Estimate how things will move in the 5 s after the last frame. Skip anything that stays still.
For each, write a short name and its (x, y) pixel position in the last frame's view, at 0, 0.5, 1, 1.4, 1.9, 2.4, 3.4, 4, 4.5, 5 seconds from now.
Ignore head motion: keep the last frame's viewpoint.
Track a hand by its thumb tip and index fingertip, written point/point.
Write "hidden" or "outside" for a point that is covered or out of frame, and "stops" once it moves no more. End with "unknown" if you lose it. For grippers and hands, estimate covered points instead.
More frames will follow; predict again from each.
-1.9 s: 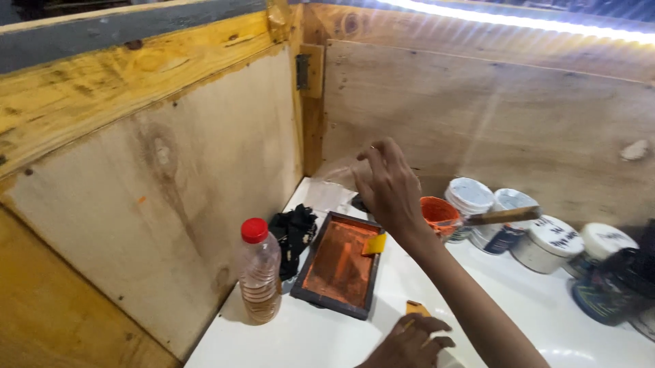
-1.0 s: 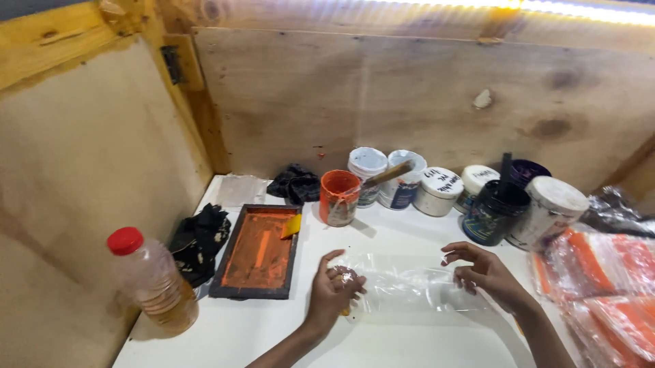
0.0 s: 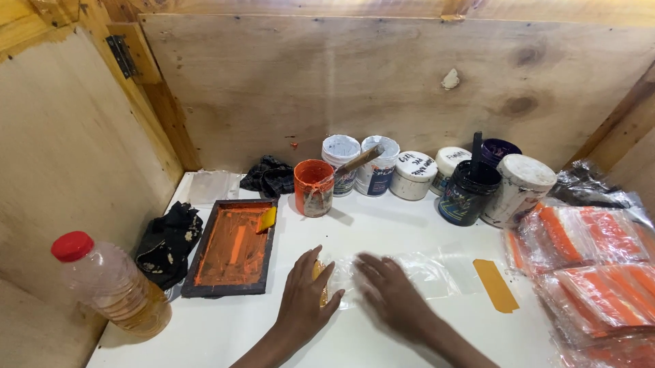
clear plastic sheet: (407, 274) (398, 275) (395, 274) (396, 281) (430, 280) stops
screen printing frame with orange ink: (233, 246) (233, 246) (233, 246) (233, 246) (233, 246) (235, 247) (243, 250) (305, 281) (368, 267) (387, 256)
small yellow squeegee: (267, 219) (267, 219) (267, 219) (267, 219) (267, 219) (267, 219) (267, 219) (350, 255) (388, 239) (412, 225)
left hand: (340, 291)/(333, 266) (341, 292)/(333, 263) (343, 292)/(338, 262) (344, 296)/(340, 264) (324, 268)/(306, 232) (276, 256)/(223, 211) (284, 265)/(233, 205) (358, 321)/(308, 235) (347, 286)/(316, 236) (312, 271)/(312, 246)
right hand: (366, 289)/(361, 262) (398, 280)/(402, 246) (439, 273)/(446, 247) (445, 288)/(454, 260) (444, 277)/(450, 254) (364, 328)/(348, 289) (363, 334)/(347, 294) (350, 288)/(355, 250) (401, 266)/(404, 241) (419, 255)/(426, 227)

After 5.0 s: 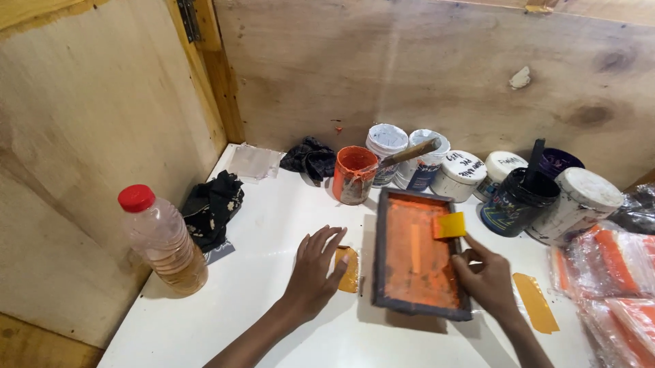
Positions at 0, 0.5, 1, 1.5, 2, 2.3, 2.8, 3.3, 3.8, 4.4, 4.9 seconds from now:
screen printing frame with orange ink: (420, 254) (381, 277) (377, 279) stops
small yellow squeegee: (449, 226) (406, 246) (403, 249) (401, 251) (399, 251) (401, 240) (387, 234) (384, 245) (382, 257) (397, 231) (379, 229)
left hand: (346, 257)/(346, 232) (344, 258)/(339, 233) (342, 260)/(337, 235) (341, 262)/(334, 234) (341, 271)/(341, 231) (341, 274)/(340, 231) stops
right hand: (454, 258)/(464, 231) (412, 279)/(417, 251) (409, 280)/(412, 252) (405, 277)/(414, 255) (402, 248)/(408, 228) (404, 236)/(409, 219) (389, 236)/(389, 231) (387, 243)/(381, 239) (391, 266)/(384, 260) (394, 234)/(402, 238) (378, 230)/(386, 239)

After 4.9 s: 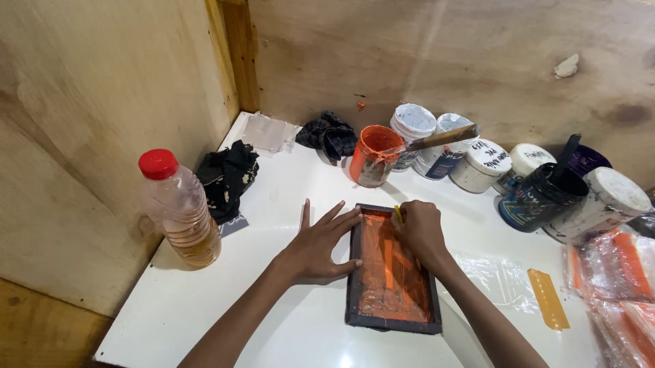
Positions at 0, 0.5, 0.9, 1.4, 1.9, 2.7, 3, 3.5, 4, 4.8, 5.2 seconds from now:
small yellow squeegee: (397, 215) (379, 214) (372, 212) (370, 224) (379, 248) (388, 222) (388, 234) (385, 267) (384, 299) (428, 252) (420, 252)
right hand: (395, 216)/(403, 226) (385, 219)/(384, 219) (381, 217)/(376, 212) (380, 227)/(372, 226) (391, 253)/(382, 250) (399, 231)/(393, 225) (395, 239)/(390, 236) (397, 279)/(388, 263) (400, 313)/(388, 300) (437, 247)/(437, 238) (441, 246)/(437, 236)

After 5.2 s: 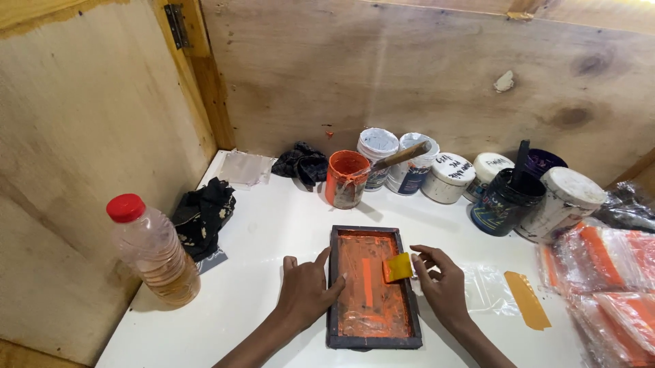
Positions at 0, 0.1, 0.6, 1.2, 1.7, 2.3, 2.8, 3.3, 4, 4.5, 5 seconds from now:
screen printing frame with orange ink: (372, 285) (372, 285) (373, 286) (371, 286) (372, 285) (372, 285) (371, 283) (359, 272) (319, 242) (315, 239) (314, 238)
small yellow squeegee: (398, 268) (398, 268) (398, 268) (398, 268) (399, 265) (398, 264) (399, 262) (387, 251) (345, 213) (341, 210) (339, 209)
left hand: (344, 274)/(331, 247) (343, 274)/(333, 249) (339, 271)/(341, 262) (338, 272)/(339, 266) (336, 273)/(336, 273) (334, 274)/(337, 276) (336, 272)/(337, 273) (324, 263)/(332, 252) (280, 236)/(284, 239) (276, 235)/(274, 243) (274, 233)/(271, 243)
right hand: (415, 258)/(411, 249) (422, 259)/(414, 247) (407, 276)/(402, 247) (406, 278)/(403, 250) (404, 278)/(402, 249) (404, 278)/(403, 250) (403, 278)/(401, 252) (406, 275)/(400, 249) (372, 311)/(360, 299) (369, 319)/(350, 296) (385, 294)/(375, 271)

